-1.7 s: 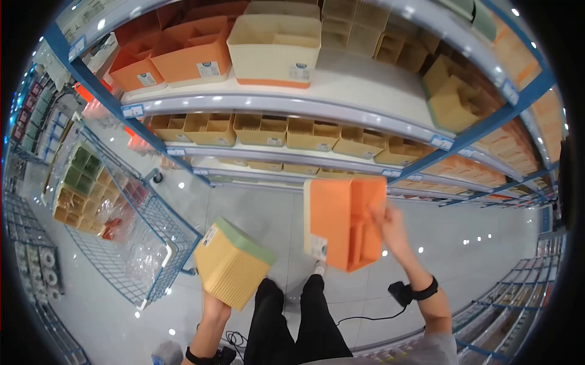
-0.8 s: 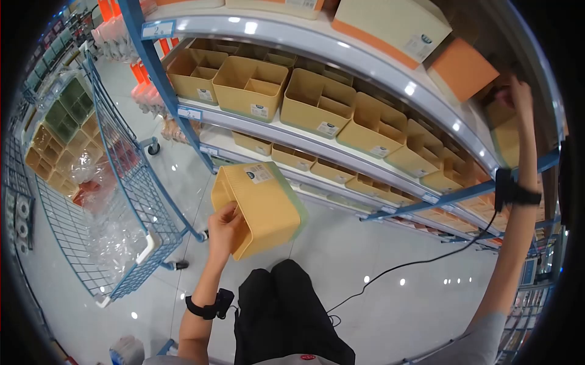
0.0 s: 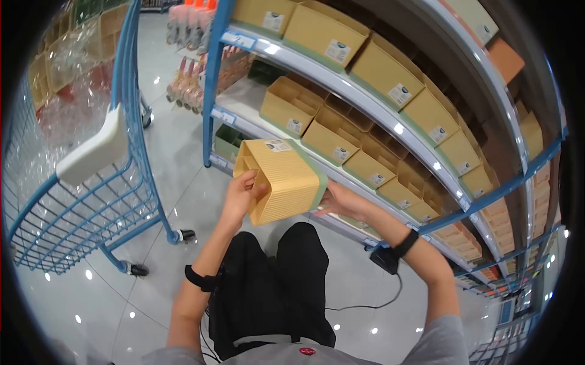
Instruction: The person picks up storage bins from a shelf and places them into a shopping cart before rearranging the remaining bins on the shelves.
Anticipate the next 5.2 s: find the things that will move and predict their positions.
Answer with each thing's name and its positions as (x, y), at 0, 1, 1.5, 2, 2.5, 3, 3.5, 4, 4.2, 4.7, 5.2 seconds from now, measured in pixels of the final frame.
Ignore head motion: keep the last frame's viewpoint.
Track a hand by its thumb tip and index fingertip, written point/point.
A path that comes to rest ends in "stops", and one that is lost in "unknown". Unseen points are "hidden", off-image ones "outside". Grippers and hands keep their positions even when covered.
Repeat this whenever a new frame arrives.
yellow divided bin with green base: (279, 181) (253, 172) (230, 157) (236, 100) (252, 71) (265, 76) (265, 65) (263, 59) (266, 61) (266, 58) (276, 57)
left hand: (266, 186)/(268, 174) (242, 177)/(235, 167) (214, 157)/(216, 154) (234, 97)/(228, 90) (260, 74)/(262, 72) (258, 71)/(266, 66) (261, 65)/(266, 61) (286, 49)/(284, 47) (286, 48)/(286, 50) (289, 52)/(289, 47) (286, 60)/(288, 58)
right hand: (325, 176)/(309, 186) (267, 158)/(279, 144) (293, 117)/(292, 103) (299, 122)/(297, 109) (306, 193)/(302, 185) (325, 206)/(322, 200) (318, 221)/(315, 217) (307, 221)/(304, 218) (306, 223)/(303, 220) (300, 225)/(297, 222) (309, 227)/(305, 222)

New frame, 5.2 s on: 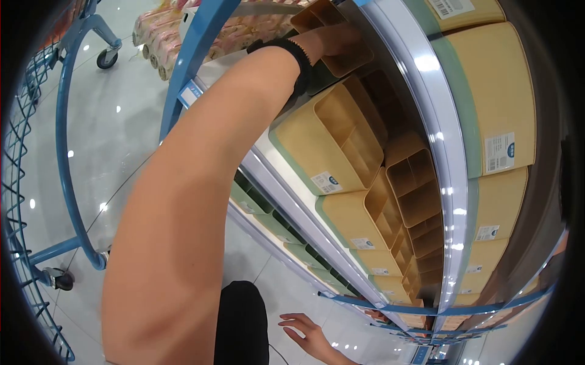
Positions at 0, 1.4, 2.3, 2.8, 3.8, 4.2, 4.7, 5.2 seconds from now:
yellow divided bin with green base: hidden (534, 285) (525, 279) (538, 284) outside hidden hidden hidden
yellow divided bin with green base: hidden (518, 266) (518, 266) (518, 266) (520, 269) (534, 277) hidden hidden
left hand: (348, 52)/(351, 49) (505, 316)/(512, 302) unknown
right hand: (284, 330)/(280, 323) outside (531, 280)/(530, 280) unknown

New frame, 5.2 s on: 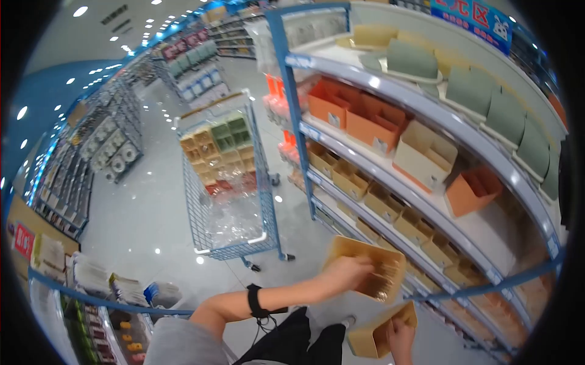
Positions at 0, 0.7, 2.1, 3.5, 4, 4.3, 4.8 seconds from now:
yellow divided bin with green base: (382, 332) (363, 277) (343, 271) (328, 239) (315, 220) (315, 198) (317, 194)
yellow divided bin with green base: (364, 269) (319, 243) (325, 191) (326, 193) (326, 193) hidden hidden
left hand: (359, 279)/(367, 271) (312, 241)/(314, 239) (322, 183)/(322, 182) (307, 234)/(308, 233) (304, 243)/(304, 240) (306, 236)/(305, 233) (316, 201)/(303, 196)
right hand: (390, 326)/(393, 328) (364, 275)/(366, 274) (345, 271)/(346, 270) (333, 236)/(335, 237) (317, 214)/(320, 215) (321, 196)/(322, 197) (322, 188)/(323, 186)

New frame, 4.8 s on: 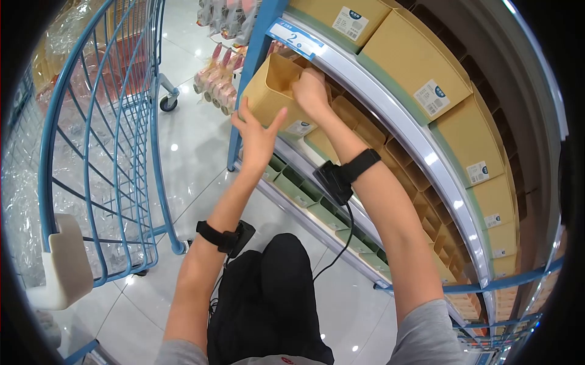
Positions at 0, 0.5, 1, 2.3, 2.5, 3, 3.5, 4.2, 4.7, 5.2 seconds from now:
yellow divided bin with green base: (282, 95) (287, 98) (290, 91) (295, 102) stops
left hand: (282, 110)/(240, 97) (282, 100)/(248, 96) (290, 109)/(290, 89) (333, 214)/(339, 197) (426, 241)/(433, 222) unknown
right hand: (296, 83)/(296, 81) (302, 67)/(305, 59) (293, 89)/(295, 83) (398, 279)/(396, 266) (454, 298)/(451, 286) unknown

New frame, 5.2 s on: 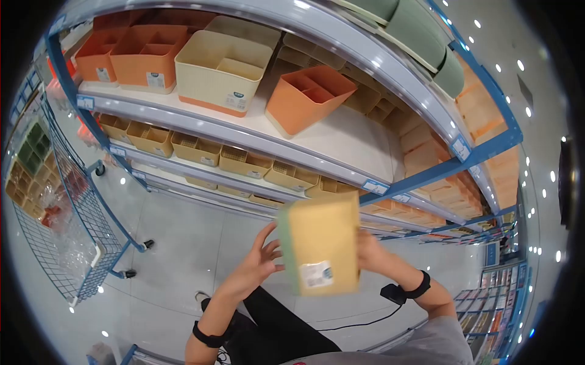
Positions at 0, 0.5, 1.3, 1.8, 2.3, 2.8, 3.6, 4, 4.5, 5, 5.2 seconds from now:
yellow divided bin with green base: (319, 245) (247, 264) (210, 269) (202, 283) (163, 303) (159, 276) (157, 267) (154, 267) (150, 242) (141, 215) (136, 184)
yellow divided bin with green base: (388, 109) (388, 109) (365, 102) (368, 126) (262, 244) (164, 219) (157, 161) (175, 140) (165, 155) stops
left hand: (280, 266)/(275, 225) (220, 283)/(230, 269) (192, 288)/(195, 275) (180, 302)/(185, 289) (146, 316)/(155, 308) (144, 288)/(152, 281) (144, 277)/(150, 272) (143, 278)/(148, 273) (137, 249)/(144, 243) (125, 223)/(132, 216) (130, 229)/(134, 223)
right hand: (343, 254)/(336, 245) (358, 134)/(348, 143) (357, 86)/(353, 81) (371, 131)/(368, 124) (280, 256)/(272, 248) (174, 220)/(170, 220) (157, 161)/(158, 155) (164, 129)/(167, 121) (148, 193)/(148, 189) (144, 214)/(141, 210) (136, 181)/(135, 175)

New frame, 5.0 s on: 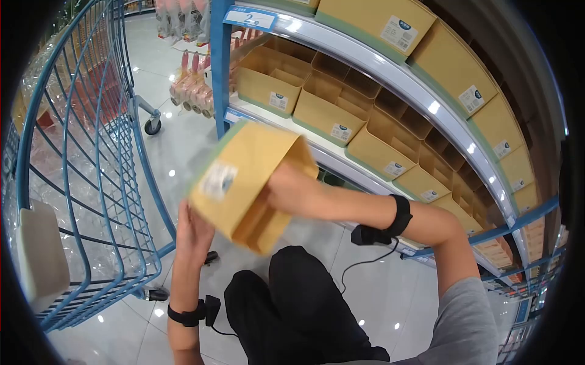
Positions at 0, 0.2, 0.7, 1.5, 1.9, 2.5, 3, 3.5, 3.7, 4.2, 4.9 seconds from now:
yellow divided bin with green base: (253, 186) (270, 99) (270, 56) (283, 54) (291, 53) hidden hidden hidden hidden hidden hidden
left hand: (189, 197)/(211, 189) (197, 220)/(208, 207) (213, 254)/(219, 244) (195, 252)/(202, 245) (208, 259)/(215, 251) (207, 299)/(213, 289) (244, 297)/(248, 287) outside/(299, 352) unknown
right hand: (261, 185)/(253, 174) (269, 97)/(266, 86) (272, 40)/(276, 44) unknown

